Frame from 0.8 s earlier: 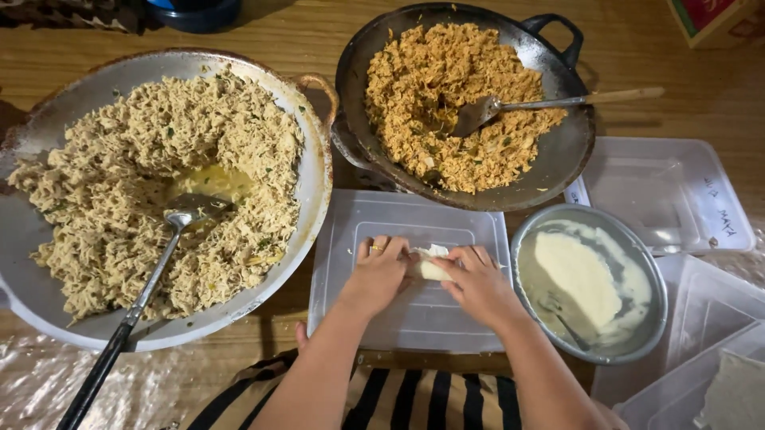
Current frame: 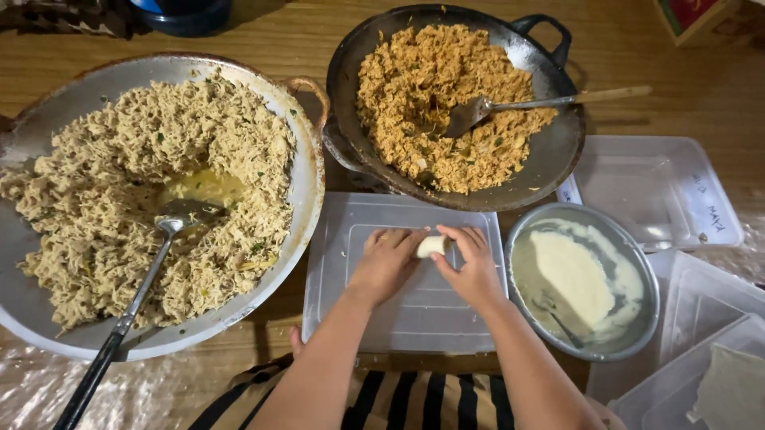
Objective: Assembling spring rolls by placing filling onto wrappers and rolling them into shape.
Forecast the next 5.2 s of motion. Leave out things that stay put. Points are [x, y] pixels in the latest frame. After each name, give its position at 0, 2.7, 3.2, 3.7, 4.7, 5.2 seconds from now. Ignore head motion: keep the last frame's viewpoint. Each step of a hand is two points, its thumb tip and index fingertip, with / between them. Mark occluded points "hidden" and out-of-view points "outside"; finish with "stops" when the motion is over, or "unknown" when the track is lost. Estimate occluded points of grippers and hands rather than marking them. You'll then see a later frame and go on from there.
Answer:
pale spring roll wrapper: [732, 389] [761, 412] [740, 403] [521, 399] [393, 281] [394, 268]
right hand: [436, 252]/[435, 227] outside outside [552, 369]/[540, 369] [425, 327]/[421, 320] [435, 284]/[432, 279]

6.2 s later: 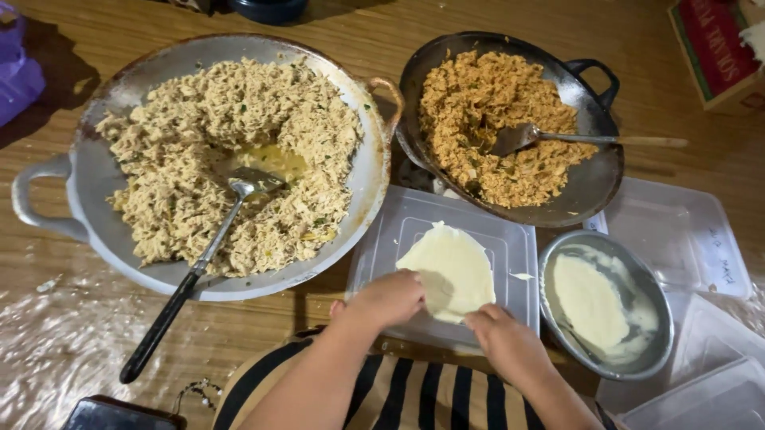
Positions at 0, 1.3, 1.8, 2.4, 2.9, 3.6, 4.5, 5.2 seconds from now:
pale spring roll wrapper: [448, 272] [439, 261] [448, 298] [445, 287] stops
small metal spoon: [574, 336] [574, 336] [574, 336] [574, 336] [574, 336] [574, 336] [574, 336] [617, 348]
pinch of shredded pale filling: hidden [326, 229] [371, 209] [443, 286] [444, 293] [445, 295] [444, 302] [444, 302]
left hand: [421, 304]/[423, 307] [468, 386]/[466, 364] [424, 315]/[421, 301] [433, 286]/[433, 279] [435, 288]/[434, 282] [436, 287]/[437, 273] [434, 306]/[441, 284] [427, 305]/[427, 287]
right hand: [478, 323]/[478, 323] [323, 236]/[312, 228] [364, 209]/[363, 206] [446, 293]/[448, 282] [460, 291]/[456, 283] [466, 295]/[457, 289] [505, 297]/[498, 284] [648, 370]/[637, 365]

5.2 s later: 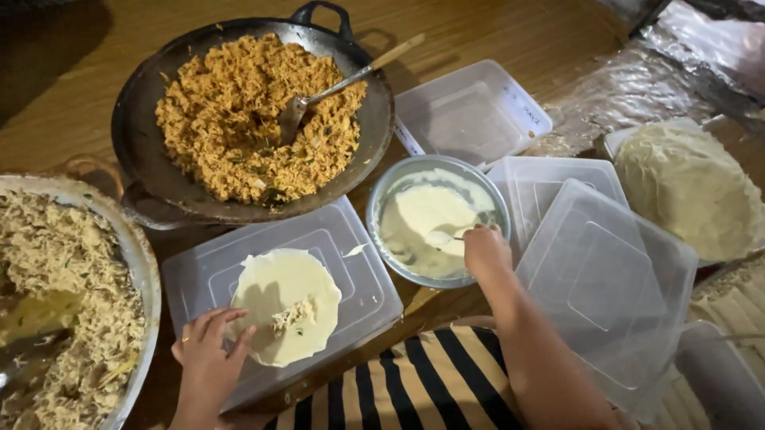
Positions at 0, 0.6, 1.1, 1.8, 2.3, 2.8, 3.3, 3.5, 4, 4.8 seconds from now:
pale spring roll wrapper: [285, 306] [285, 306] [285, 306] [285, 306] [262, 296] [257, 294] [257, 280] [255, 277] stops
small metal spoon: [457, 238] [457, 255] [434, 271] [290, 307] [425, 264] [411, 271] stops
left hand: [255, 334]/[246, 316] [253, 339]/[246, 323] [233, 356]/[222, 339] [218, 348]/[211, 337] [253, 362]/[249, 361] [246, 356]/[241, 350] [221, 322]/[221, 313] [222, 315]/[226, 311] [194, 345]/[205, 328] [243, 328]/[235, 307]
right hand: [476, 247]/[470, 246] [467, 258]/[464, 260] [463, 278]/[456, 276] [344, 318]/[324, 308] [440, 259]/[445, 261] [299, 335]/[293, 333] [271, 290]/[261, 289] [254, 321]/[235, 314] [260, 312]/[243, 294] [268, 308]/[263, 310]

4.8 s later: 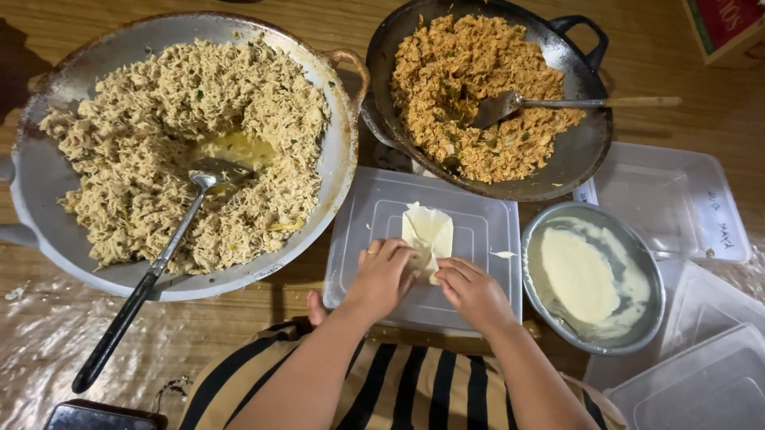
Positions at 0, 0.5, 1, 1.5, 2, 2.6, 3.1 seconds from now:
pale spring roll wrapper: [427, 242] [429, 242] [434, 239] [432, 231] [433, 224] [438, 223] [444, 216]
left hand: [415, 278]/[417, 258] [414, 277]/[412, 267] [421, 246]/[415, 231] [422, 221]/[415, 212] [421, 230]/[420, 218] [422, 216]/[419, 212] [423, 225]/[427, 207]
right hand: [445, 275]/[441, 274] [433, 278]/[431, 261] [448, 249]/[443, 242] [450, 229]/[445, 223] [449, 239]/[442, 218] [461, 224]/[458, 219] [456, 220]/[458, 200]

